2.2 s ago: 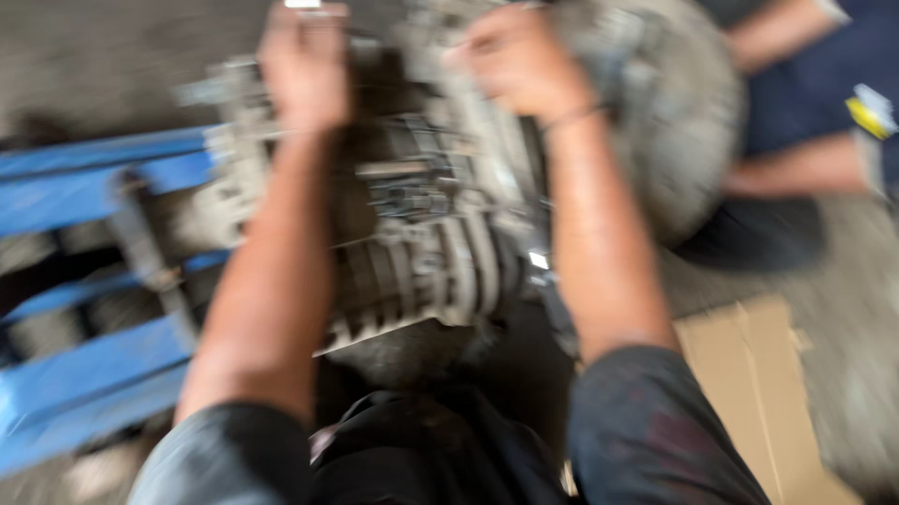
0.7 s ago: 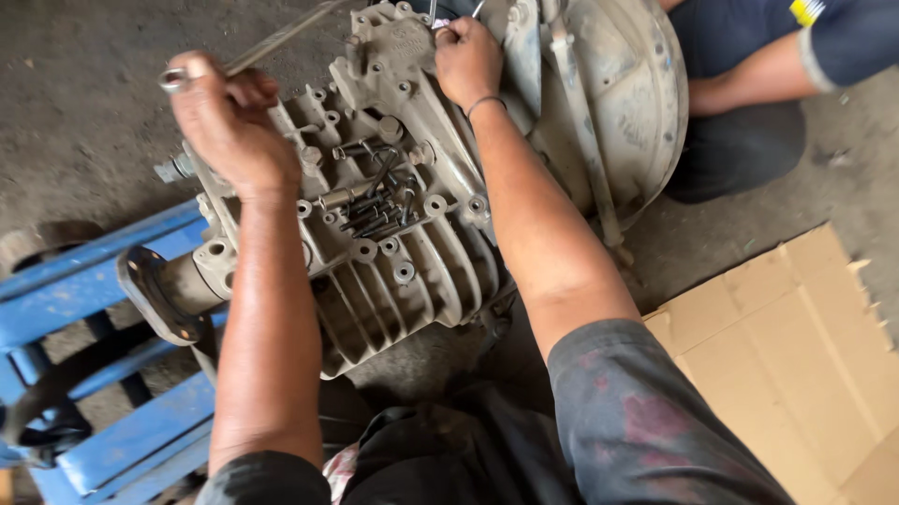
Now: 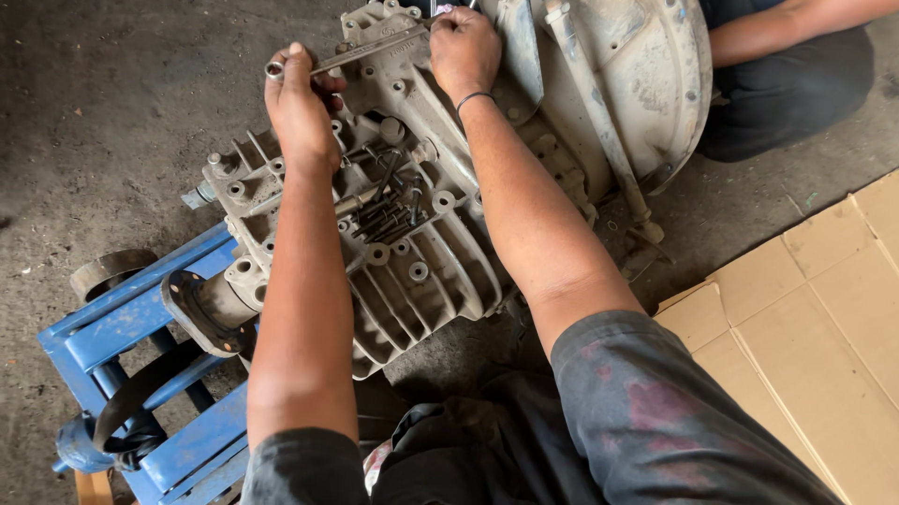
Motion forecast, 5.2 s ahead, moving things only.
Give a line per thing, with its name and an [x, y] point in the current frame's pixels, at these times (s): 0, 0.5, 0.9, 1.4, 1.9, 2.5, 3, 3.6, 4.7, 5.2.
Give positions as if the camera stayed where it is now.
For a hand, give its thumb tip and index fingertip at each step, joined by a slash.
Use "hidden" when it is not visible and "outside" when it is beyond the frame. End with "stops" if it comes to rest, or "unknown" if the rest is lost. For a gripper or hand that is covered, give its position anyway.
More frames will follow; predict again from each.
long steel wrench: [358, 53] [428, 118] [304, 195] [290, 227] [277, 216] [275, 224] [272, 218] [266, 218] stops
small steel wrench: [434, 7] outside outside outside outside outside outside [372, 6] stops
left hand: [303, 58]/[316, 67] [454, 168]/[446, 161] [345, 261]/[338, 260] [297, 262]/[303, 264] [282, 260]/[292, 263] [281, 258]/[293, 260] [281, 251]/[290, 258] [272, 260]/[286, 267] stops
right hand: [442, 19]/[436, 29] [439, 7]/[440, 29] [410, 22]/[432, 35] [413, 29]/[407, 27] [405, 30]/[405, 26] [407, 19]/[420, 12] [404, 11]/[410, 5] [391, 21]/[405, 17] [391, 17]/[399, 11] [389, 13]/[399, 20]

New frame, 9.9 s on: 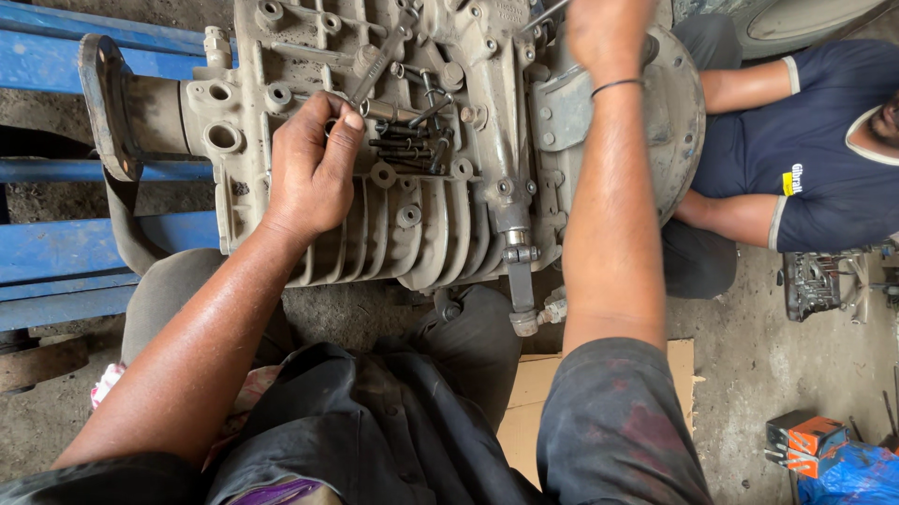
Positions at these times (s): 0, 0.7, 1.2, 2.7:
long steel wrench: [374, 73] [375, 75] [474, 244] [557, 325]
left hand: [354, 117]/[349, 124] [364, 101]/[359, 114] [401, 269]/[386, 274] [502, 347]/[490, 346]
right hand: outside/[573, 7] [487, 105]/[491, 95] [413, 335]/[398, 338] [489, 303]/[473, 320]

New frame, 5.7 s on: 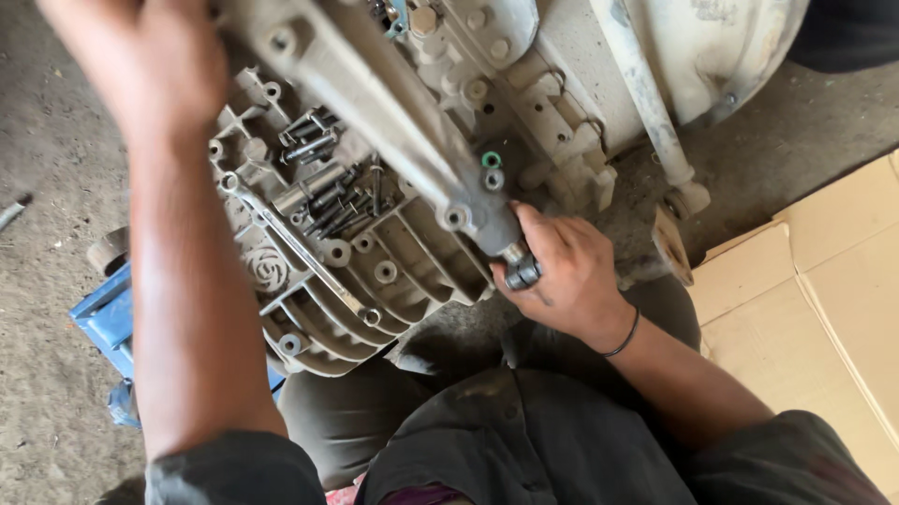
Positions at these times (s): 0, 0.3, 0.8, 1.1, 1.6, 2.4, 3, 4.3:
cast metal gear selector housing: [358, 91] [274, 230] [282, 290] [291, 271] [268, 246] stops
pink and white rag: [341, 494] [341, 494] [341, 494] [341, 494] [341, 494] [311, 408] [327, 400] [367, 435]
right hand: [498, 263]/[514, 206] [507, 317]/[504, 264] [507, 342]/[493, 291] [500, 343]/[491, 292] [489, 344]/[493, 277] [346, 431]/[326, 412] [359, 469]/[354, 436] [467, 53]/[474, 27]

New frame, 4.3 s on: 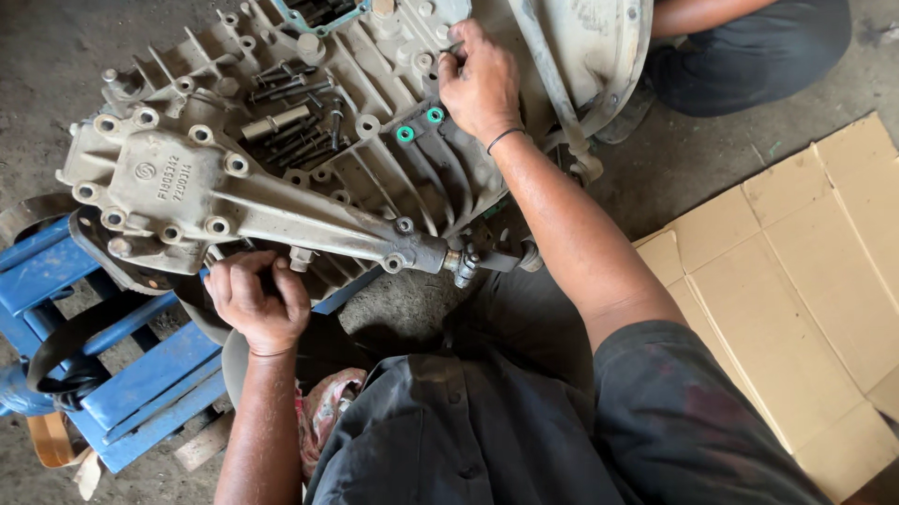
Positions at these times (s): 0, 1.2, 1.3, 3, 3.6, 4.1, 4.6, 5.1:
left hand: [279, 261]/[273, 261] [302, 263]/[289, 254] [307, 263]/[293, 251] [306, 264]/[292, 245] [307, 263]/[292, 245] [306, 267]/[291, 247] [303, 268]/[295, 253] [315, 272]/[310, 264]
right hand: [446, 56]/[454, 35] [447, 48]/[453, 39] [448, 46]/[456, 48] [455, 53]/[472, 60] [456, 53]/[470, 65] [455, 54]/[465, 64] [372, 98]/[372, 95] unknown

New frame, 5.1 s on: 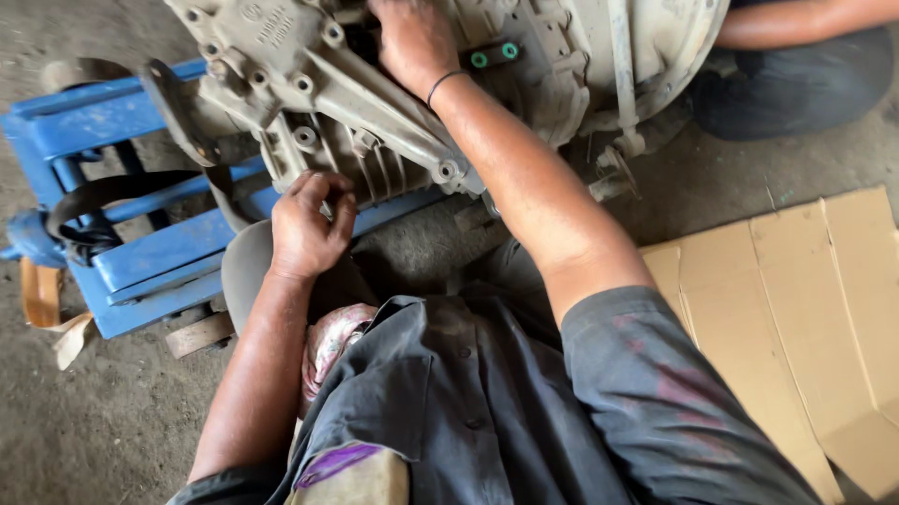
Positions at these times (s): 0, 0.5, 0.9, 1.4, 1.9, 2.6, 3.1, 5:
dark steel bolt: hidden hidden [367, 212] [358, 225] [369, 225] [444, 190] hidden [452, 184]
left hand: [344, 189]/[342, 179] [332, 194]/[328, 184] [341, 213]/[356, 202] [347, 227]/[360, 222] [364, 233]/[388, 242] [391, 249]/[407, 247] [390, 248]/[404, 249] [405, 253]/[409, 250]

